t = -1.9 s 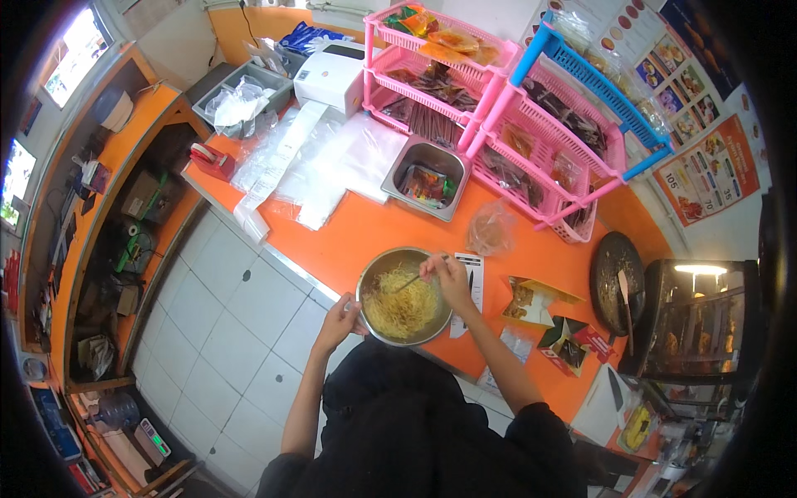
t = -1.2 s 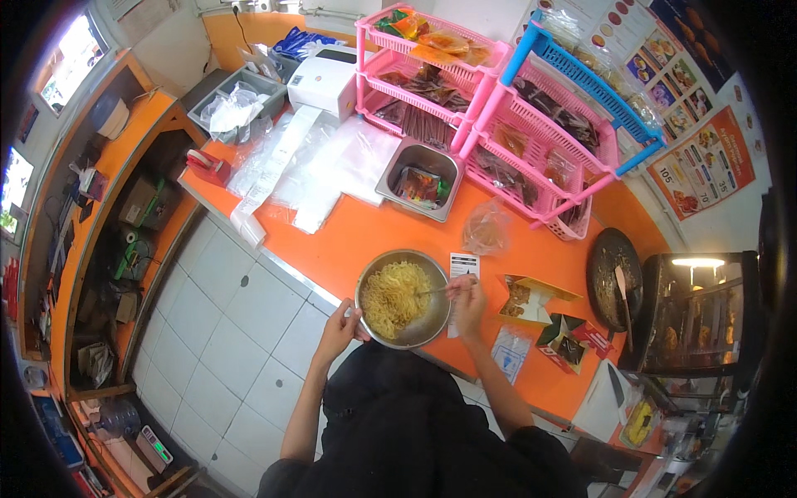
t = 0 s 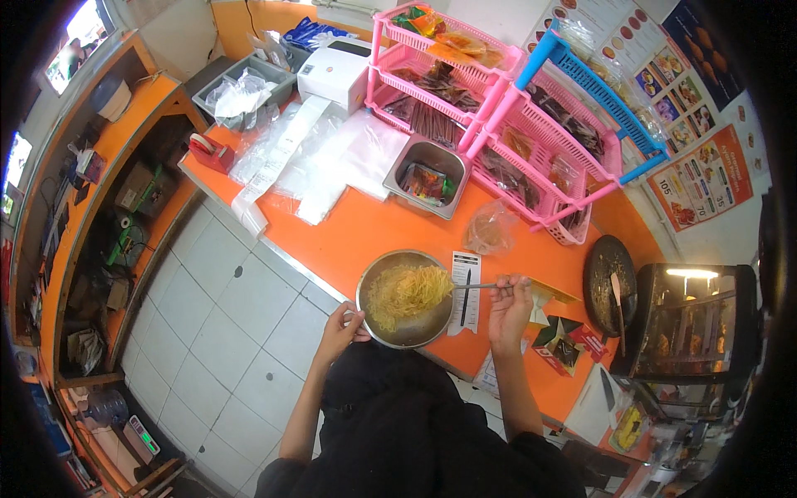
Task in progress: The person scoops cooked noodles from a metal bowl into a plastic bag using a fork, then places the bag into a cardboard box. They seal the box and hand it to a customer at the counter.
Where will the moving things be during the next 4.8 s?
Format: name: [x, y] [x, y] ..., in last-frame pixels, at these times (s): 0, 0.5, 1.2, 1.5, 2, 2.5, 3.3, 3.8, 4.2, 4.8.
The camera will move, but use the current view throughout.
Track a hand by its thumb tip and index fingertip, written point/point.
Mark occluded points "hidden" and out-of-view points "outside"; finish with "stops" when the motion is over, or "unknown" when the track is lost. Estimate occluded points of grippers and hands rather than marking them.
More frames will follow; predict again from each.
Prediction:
metal fork: [478, 286] [468, 318] [444, 292] [420, 303] [404, 283] [439, 288] [468, 292] [469, 289] [482, 330] [436, 286]
left hand: [361, 312]/[360, 315] [362, 307]/[361, 311] [360, 296]/[358, 300] [361, 293]/[361, 294] [361, 290]/[358, 292] [365, 293]/[363, 294] [362, 304]/[364, 307] [367, 307]/[364, 312] [368, 310]/[364, 314] [368, 314]/[372, 319]
right hand: [530, 277]/[519, 280] [488, 325]/[481, 328] [467, 267]/[458, 278] [446, 293]/[438, 301] [417, 256]/[411, 270] [474, 264]/[463, 274] [500, 279]/[492, 283] [497, 289]/[485, 291] [519, 329]/[505, 332] [459, 276]/[446, 282]

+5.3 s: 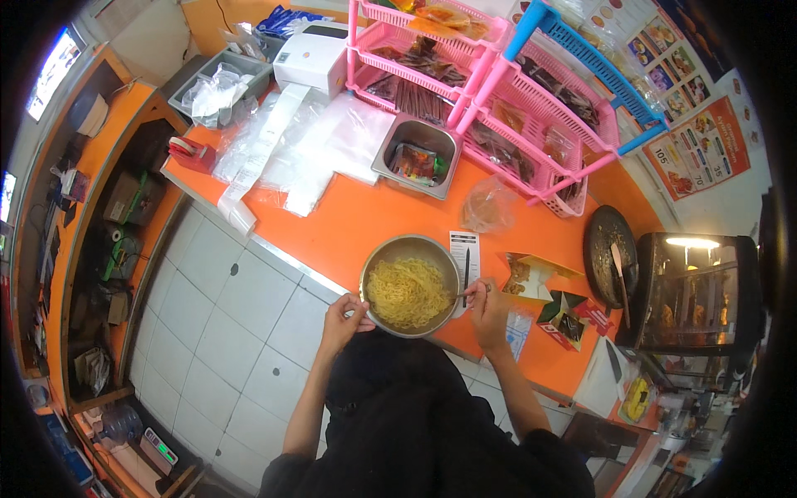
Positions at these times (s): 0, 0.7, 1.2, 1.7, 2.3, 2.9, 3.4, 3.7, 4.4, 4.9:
round metal bowl: [411, 286] [409, 285] [409, 281] [416, 284] [414, 288] [420, 284] [426, 283] [436, 290] stops
metal fork: [461, 296] [458, 273] [430, 273] [463, 306] [468, 273] [452, 288] [478, 295] [490, 285] [469, 300] [503, 316]
cooked yellow noodles: [407, 293] [404, 274] [405, 291] [414, 289] [411, 282] [410, 286] [420, 286] [429, 280] [428, 290] [447, 304]
left hand: [366, 301]/[364, 304] [370, 309]/[367, 307] [371, 308]/[370, 309] [377, 311]/[377, 313] [379, 317]/[377, 316] [383, 312]/[382, 310] [370, 301]/[377, 303] [361, 281]/[371, 281] [374, 297]/[385, 296] [533, 270]/[547, 252]
right hand: [479, 286]/[473, 292] [494, 277]/[482, 275] [457, 264]/[448, 270] [487, 290]/[481, 294] [493, 281]/[483, 280] [483, 283]/[470, 286] [514, 298]/[503, 299] [521, 284]/[507, 285] [503, 298]/[492, 299] [534, 317]/[531, 316]

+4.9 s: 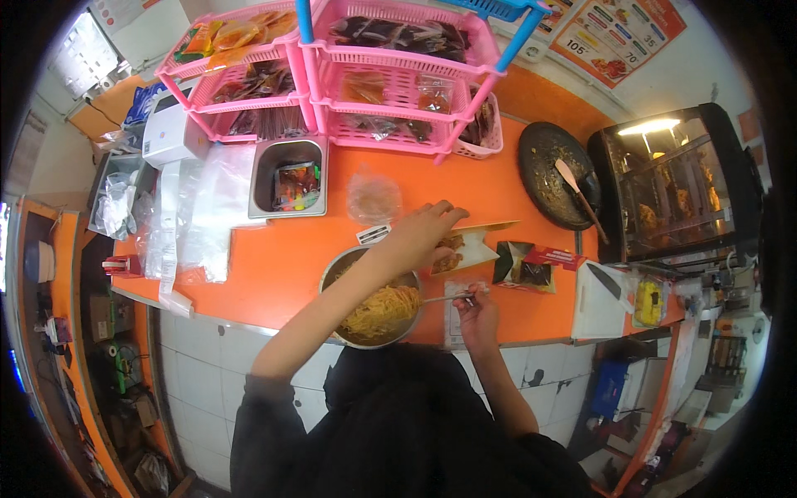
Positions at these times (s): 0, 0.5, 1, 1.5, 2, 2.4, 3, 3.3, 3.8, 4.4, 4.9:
round metal bowl: [371, 298] [371, 298] [371, 298] [371, 298] [362, 305] [334, 339] [336, 339] [360, 328] [381, 337] [403, 336] [422, 298]
metal fork: [445, 299] [481, 285] [512, 258] [464, 290] [424, 323] [408, 335] [409, 336] [447, 322] [464, 329] [479, 331] [569, 285]
cooked yellow noodles: [380, 309] [389, 302] [410, 285] [376, 297] [355, 315] [330, 347] [333, 347] [362, 334] [382, 338] [405, 341] [457, 287]
yellow cardboard food box: [464, 248] [457, 243] [448, 229] [462, 224] stops
left hand: [446, 248]/[458, 221] [431, 219]/[447, 212] [425, 203]/[429, 202] [432, 185]/[433, 177] [314, 320]/[313, 309] [294, 362]/[288, 353] [302, 366]/[296, 356] [319, 356]/[311, 340] [346, 369]/[336, 350] [370, 366]/[360, 348] [396, 266]/[393, 255]
right hand: [480, 286]/[475, 287] [524, 271]/[515, 277] [564, 239]/[552, 242] [518, 273]/[503, 281] [467, 313]/[451, 319] [448, 318]/[434, 326] [449, 316]/[435, 325] [494, 302]/[478, 311] [510, 314]/[497, 322] [528, 313]/[515, 320] [608, 281]/[601, 280]

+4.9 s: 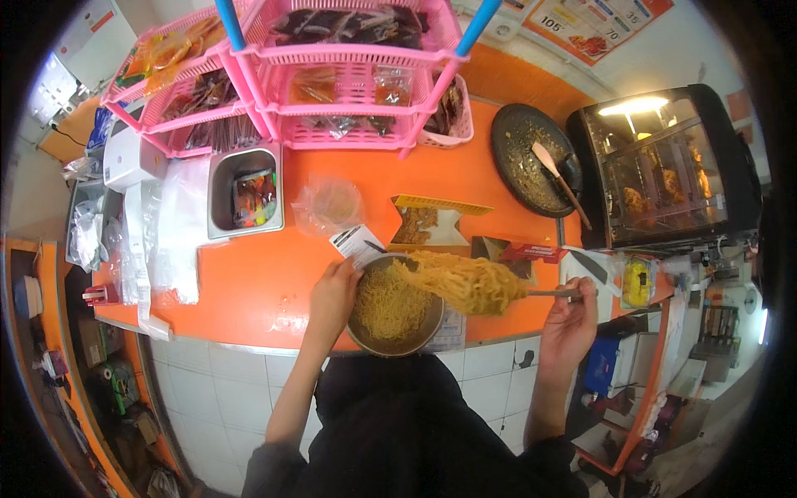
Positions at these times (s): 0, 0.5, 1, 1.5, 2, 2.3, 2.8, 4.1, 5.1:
metal fork: [548, 293] [630, 256] [602, 205] [464, 242] [467, 295] [479, 302] [491, 277] [545, 246] [493, 299]
cooked yellow noodles: [430, 291] [391, 302] stops
left hand: [363, 275]/[359, 263] [395, 233]/[403, 208] [391, 238]/[402, 199] [401, 226]/[397, 197] [391, 226]/[396, 197] [388, 226]/[400, 199] [388, 228]/[402, 200] stops
right hand: [592, 288]/[584, 288] [665, 263]/[661, 250] [642, 226]/[637, 217] [468, 267]/[464, 262] [474, 319]/[467, 312] [490, 333]/[486, 328] [521, 289]/[511, 286] [584, 261]/[573, 249] [517, 314]/[509, 311]

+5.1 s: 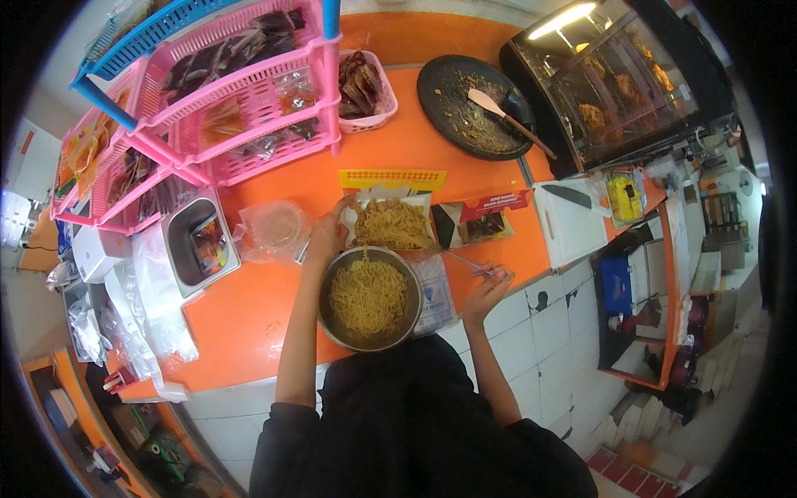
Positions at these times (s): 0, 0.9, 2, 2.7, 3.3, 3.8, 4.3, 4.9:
metal fork: [470, 263] [443, 227] [415, 276] [421, 279] [424, 276] [418, 288] [443, 275] [566, 166]
cooked yellow noodles: [367, 298] [367, 298] [367, 298] [367, 296] [365, 296] [368, 294] [375, 295] [348, 307]
left hand: [340, 230]/[351, 198] [342, 230]/[352, 198] [349, 230]/[354, 197] [356, 226]/[354, 195] [357, 225]/[354, 193] stops
right hand: [499, 270]/[491, 269] [476, 251]/[478, 245] [447, 263]/[439, 264] [444, 276]/[439, 274] [461, 253]/[449, 256] [447, 256]/[437, 266] [478, 241]/[469, 242] [598, 154]/[587, 150]

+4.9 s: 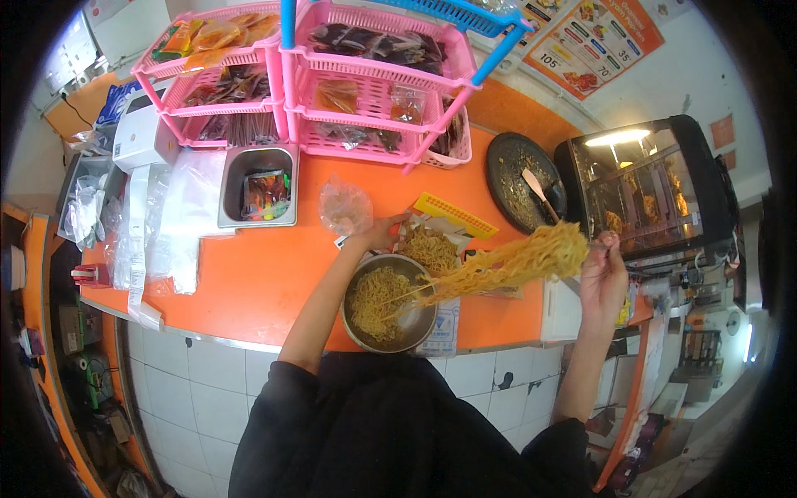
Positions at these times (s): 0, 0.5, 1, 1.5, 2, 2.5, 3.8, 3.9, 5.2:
metal fork: [595, 244] [488, 254] [512, 228] [571, 214] [449, 284] [443, 287] [546, 248] [551, 244] [446, 254]
right hand: [620, 241]/[613, 236] [511, 261]/[507, 259] [547, 230]/[537, 227] [628, 231]/[610, 218] [481, 282]/[476, 281] [482, 283]/[473, 282] [590, 244]/[583, 238] [594, 241]/[588, 236] [489, 255]/[480, 254]

